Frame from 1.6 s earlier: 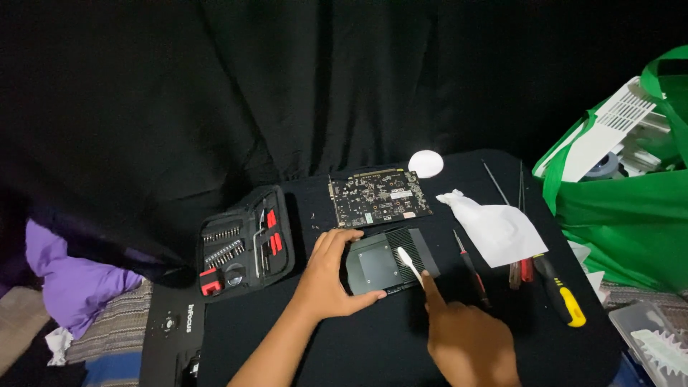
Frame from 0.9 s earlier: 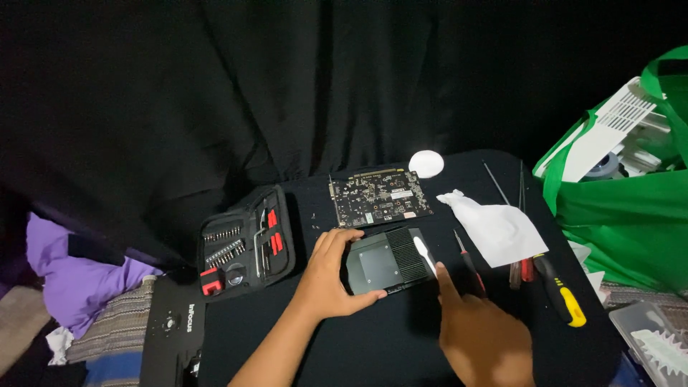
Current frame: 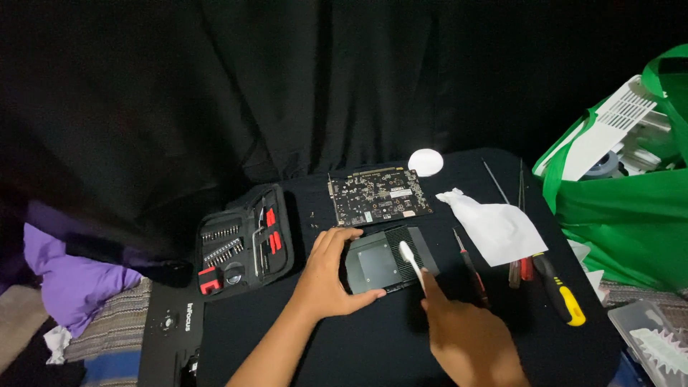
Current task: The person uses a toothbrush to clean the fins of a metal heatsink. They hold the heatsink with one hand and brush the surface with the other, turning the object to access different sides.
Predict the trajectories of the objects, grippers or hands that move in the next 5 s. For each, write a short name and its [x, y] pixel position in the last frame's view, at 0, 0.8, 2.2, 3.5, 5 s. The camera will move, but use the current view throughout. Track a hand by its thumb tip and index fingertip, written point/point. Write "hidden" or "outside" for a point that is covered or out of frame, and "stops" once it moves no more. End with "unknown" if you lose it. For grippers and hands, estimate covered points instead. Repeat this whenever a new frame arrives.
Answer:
black finned metal heatsink: [389, 260] [389, 260] [389, 260] [389, 262] [377, 249]
white toothbrush: [416, 269] [422, 265] [408, 270] [407, 272] [418, 252]
left hand: [382, 292]/[363, 234] [382, 291]/[363, 234] [381, 292]/[362, 234] [387, 297]/[369, 234] [383, 285]/[343, 225]
right hand: [427, 308]/[423, 277] [434, 306]/[431, 270] [416, 310]/[412, 273] [420, 309]/[413, 275] [451, 315]/[431, 262]

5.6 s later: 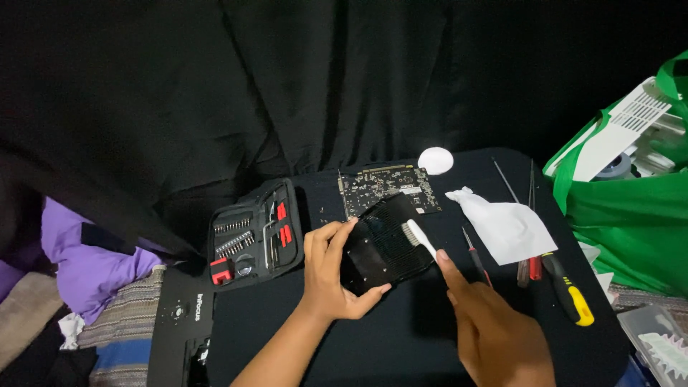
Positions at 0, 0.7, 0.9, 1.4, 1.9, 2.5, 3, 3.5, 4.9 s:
black finned metal heatsink: [386, 245] [385, 244] [385, 245] [393, 250] [395, 260] stops
white toothbrush: [430, 247] [427, 246] [427, 246] [425, 252] [419, 265] [417, 268] [420, 266] [417, 269] [449, 250]
left hand: [388, 283]/[354, 221] [386, 282]/[353, 221] [386, 281]/[354, 222] [394, 285]/[368, 225] [394, 292]/[373, 232] stops
right hand: [462, 303]/[444, 257] [459, 296]/[440, 253] [457, 295]/[437, 254] [451, 299]/[434, 256] [445, 310]/[429, 267] [451, 315]/[425, 269] [453, 314]/[427, 268] [454, 316]/[425, 272] [472, 289]/[455, 254]

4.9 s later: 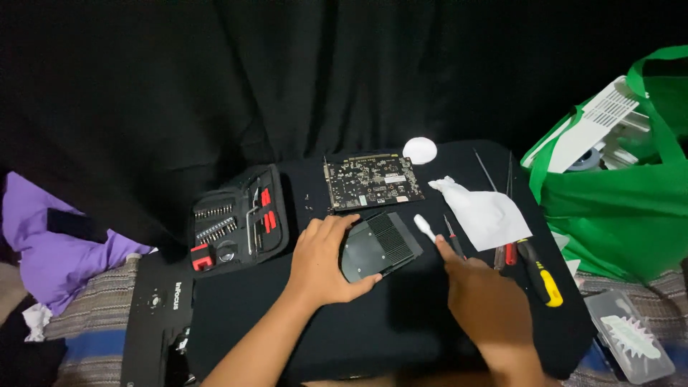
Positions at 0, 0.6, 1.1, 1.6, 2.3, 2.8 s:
black finned metal heatsink: [380, 246] [377, 246] [378, 245] [381, 242] [381, 249] [366, 229]
white toothbrush: [433, 238] [422, 252] [420, 244] [426, 233] [419, 242] [435, 226]
left hand: [378, 277]/[358, 218] [377, 276]/[356, 215] [377, 276]/[357, 214] [375, 274]/[359, 214] [376, 281]/[362, 217] [354, 256]/[346, 202]
right hand: [454, 275]/[439, 242] [449, 290]/[431, 252] [447, 283]/[428, 247] [445, 274]/[432, 235] [439, 280]/[423, 246] [448, 269]/[441, 229]

